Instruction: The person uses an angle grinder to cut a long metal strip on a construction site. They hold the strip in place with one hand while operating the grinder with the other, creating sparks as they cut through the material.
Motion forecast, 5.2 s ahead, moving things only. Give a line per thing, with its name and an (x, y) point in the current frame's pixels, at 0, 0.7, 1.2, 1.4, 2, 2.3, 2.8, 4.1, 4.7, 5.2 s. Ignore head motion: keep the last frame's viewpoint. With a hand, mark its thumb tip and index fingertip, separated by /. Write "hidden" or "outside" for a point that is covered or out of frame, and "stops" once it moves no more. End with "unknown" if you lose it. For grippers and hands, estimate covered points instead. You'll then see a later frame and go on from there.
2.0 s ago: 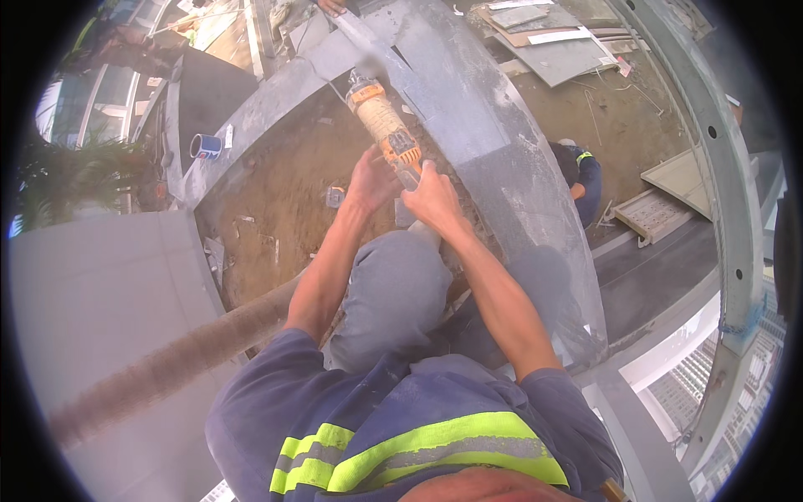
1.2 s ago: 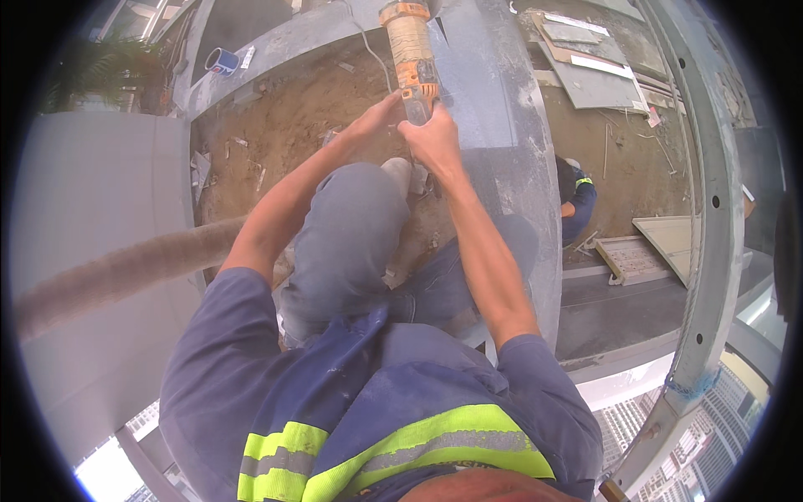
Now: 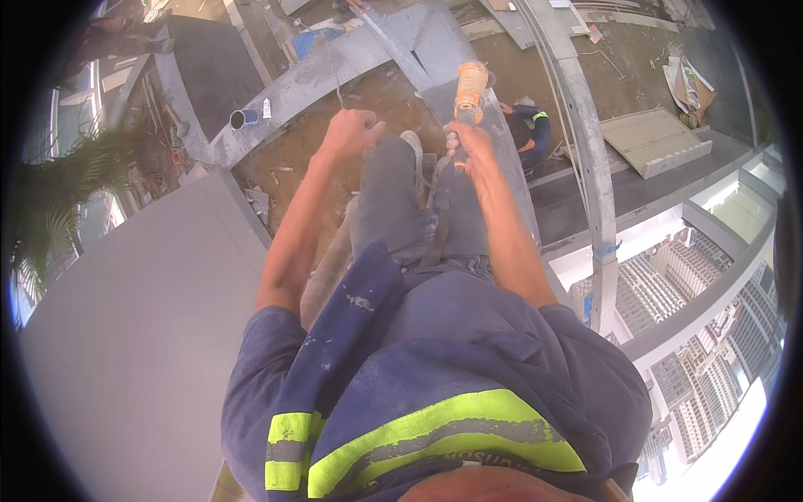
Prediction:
orange angle grinder: (468, 103) (473, 92) (454, 106) (456, 108) (429, 119) (421, 119) (425, 119) (425, 135) (427, 151) (418, 176)
long grey strip: (417, 73) (417, 73) (417, 73) (427, 84) (425, 91) (425, 91) (425, 91) (425, 91) (425, 91) (435, 94)
grey power cord: (340, 100) hidden hidden hidden hidden hidden hidden (351, 125) stops
left hand: (382, 125)/(369, 132) (391, 109)/(391, 104) (397, 88)/(402, 81) (410, 80)/(418, 72) (422, 115)/(429, 119) (405, 130)/(412, 128) (403, 130)/(405, 130) (401, 146)/(417, 136) (400, 150)/(417, 142) (412, 70)/(430, 69)
right hand: (448, 124)/(450, 126) (438, 97)/(438, 104) (420, 110)/(425, 120) (422, 112)/(429, 120) (398, 125)/(407, 131) (390, 125)/(402, 131) (394, 122)/(411, 131) (421, 124)/(434, 142) (427, 140)/(433, 162) (436, 174)/(439, 177)

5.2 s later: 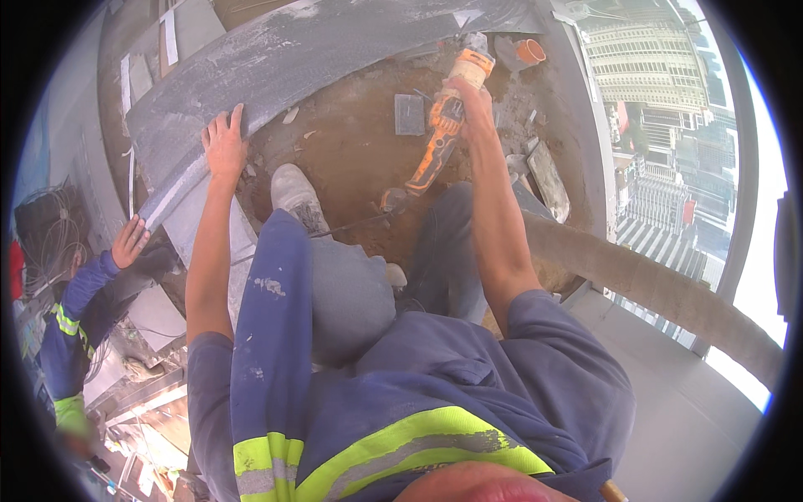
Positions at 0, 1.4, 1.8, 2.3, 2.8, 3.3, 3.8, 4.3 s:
orange angle grinder: (449, 115) (383, 141) (446, 97) (383, 145) stops
left hand: (242, 140)/(240, 105) (258, 120)/(262, 85) (254, 118)/(260, 91) (255, 120)/(257, 85) stops
right hand: (449, 81)/(450, 80) (356, 131)/(362, 116) (426, 77)/(420, 73) (359, 137)/(360, 121) (359, 135)/(360, 119) (357, 136)/(359, 119) (355, 136)/(359, 120) (357, 141)/(360, 126)

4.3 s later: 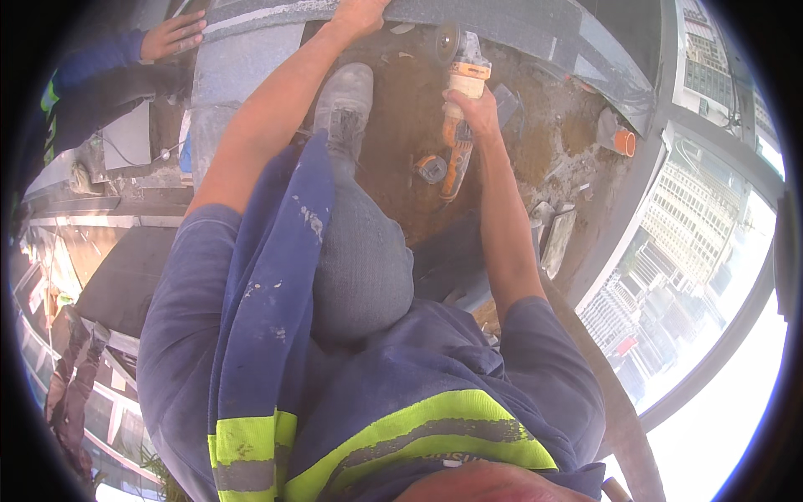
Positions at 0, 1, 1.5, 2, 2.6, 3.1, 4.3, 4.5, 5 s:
orange angle grinder: (459, 118) (461, 116) (459, 116) (460, 116) (458, 114) (456, 114) (509, 127) (521, 130) (512, 126)
grey power cord: (374, 175) (374, 175) (374, 175) (374, 175) (374, 175) (374, 175) (374, 175) (299, 137) (431, 163)
left hand: (376, 16)/outside (376, 15)/outside (384, 14)/outside (380, 14)/outside (379, 15)/outside (371, 12)/outside (359, 41)/(371, 4) (306, 117)/(297, 115) (392, 139)/(380, 136)
right hand: (445, 97)/(454, 87) (446, 97)/(455, 87) (445, 97)/(454, 85) (446, 96)/(456, 84) (444, 96)/(453, 84) (442, 95)/(451, 83) (507, 108)/(507, 100) (518, 108)/(514, 103) (508, 107)/(510, 98)

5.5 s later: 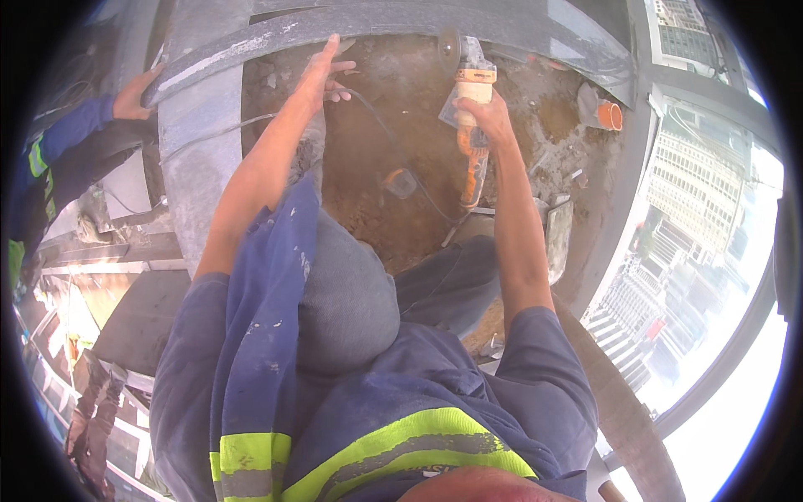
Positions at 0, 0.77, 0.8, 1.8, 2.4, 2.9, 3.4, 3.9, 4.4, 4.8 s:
orange angle grinder: (472, 120) (470, 122) (470, 122) (466, 118) (464, 119) (466, 116) (468, 114) (468, 114) (463, 116) (469, 143)
long grey strip: (364, 19) (363, 24) (363, 23) (375, 19) (379, 18) (377, 17) (377, 16) (379, 15) (378, 15) (384, 17)
grey power cord: (354, 93) (355, 93) (355, 93) (344, 93) (342, 98) (341, 97) (342, 97) (343, 96) (341, 96) (265, 139)
left hand: (337, 37)/(337, 54) (326, 37)/(328, 45) (324, 36)/(327, 43) (325, 33)/(330, 38) (327, 33)/(335, 41) (328, 33)/(339, 41) (330, 32)/(340, 40) (331, 32)/(342, 41) (330, 33)/(339, 40) (371, 125)/(370, 114)
right hand: (457, 100)/(462, 88) (454, 103)/(460, 90) (454, 102)/(460, 89) (449, 98)/(458, 87) (447, 99)/(456, 89) (449, 96)/(457, 87) (451, 94)/(459, 84) (451, 96)/(458, 85) (448, 98)/(456, 87) (466, 121)/(473, 114)

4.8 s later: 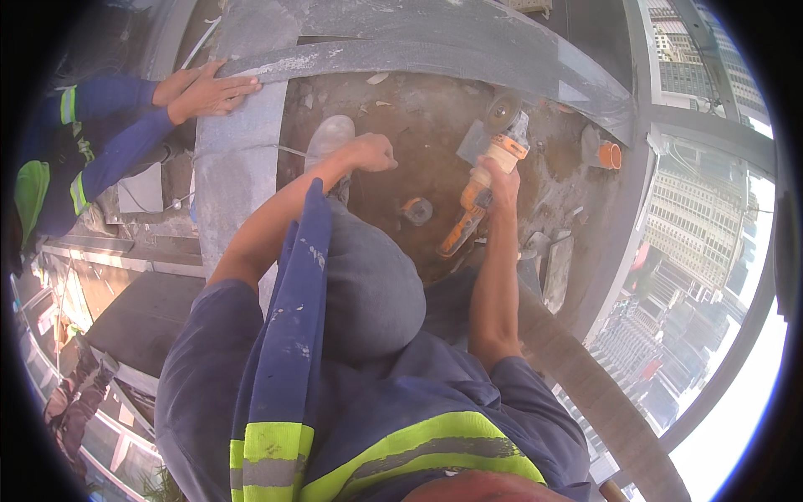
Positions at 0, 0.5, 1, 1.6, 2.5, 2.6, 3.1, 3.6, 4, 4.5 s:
orange angle grinder: (486, 179) (501, 196) (495, 194) (496, 191) (495, 188) (497, 187) (496, 187) (486, 176) (454, 157) (439, 118)
long grey strip: (420, 56) (434, 55) (427, 61) (430, 59) (426, 50) (430, 50) stops
left hand: (399, 155)/(399, 145) (440, 80)/(439, 43) (425, 72)/(437, 56) (392, 66)/(403, 45) (392, 56)/(395, 48) (394, 60)/(393, 47) (407, 58)/(383, 49) (404, 62)/(389, 44) (432, 123)/(419, 94) (427, 147)/(429, 135)
right hand: (485, 159)/(491, 154) (512, 175)/(508, 173) (510, 172)/(505, 170) (511, 172)/(506, 170) (508, 170)/(503, 168) (510, 170)/(504, 167) (509, 171)/(504, 168) (500, 158)/(493, 155) (467, 135)/(454, 132) (468, 98)/(458, 95)

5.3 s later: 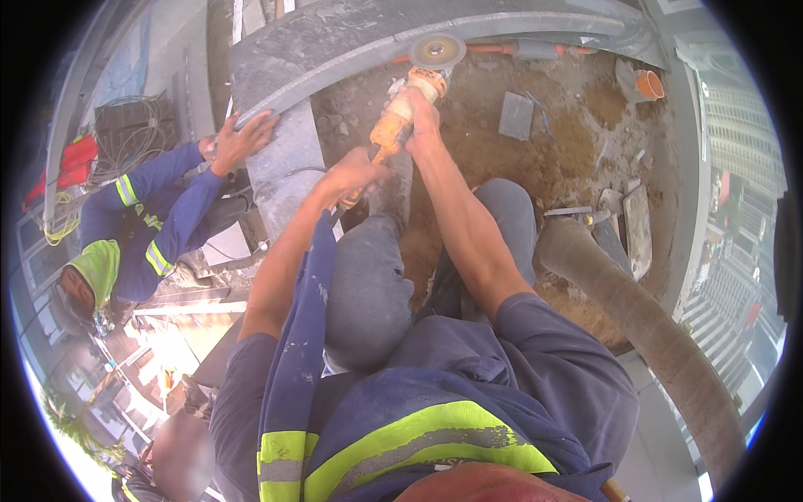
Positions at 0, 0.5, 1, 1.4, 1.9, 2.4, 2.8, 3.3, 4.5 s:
orange angle grinder: (398, 118) (393, 117) (383, 119) (386, 115) (402, 111) (405, 111) (393, 112) (384, 115) (463, 101)
left hand: (386, 175)/(384, 168) (385, 174)/(379, 170) (374, 177)/(370, 174) (377, 172)/(372, 169) (389, 166)/(385, 164) (393, 165)/(388, 163) (383, 169)/(378, 167) (375, 172)/(369, 173) (334, 82)/(328, 65)
right hand: (404, 89)/(401, 90) (399, 86)/(395, 89) (390, 86)/(386, 89) (393, 82)/(389, 86) (410, 78)/(406, 81) (413, 76)/(409, 80) (401, 79)/(398, 83) (390, 84)/(388, 88) (433, 80)/(440, 71)

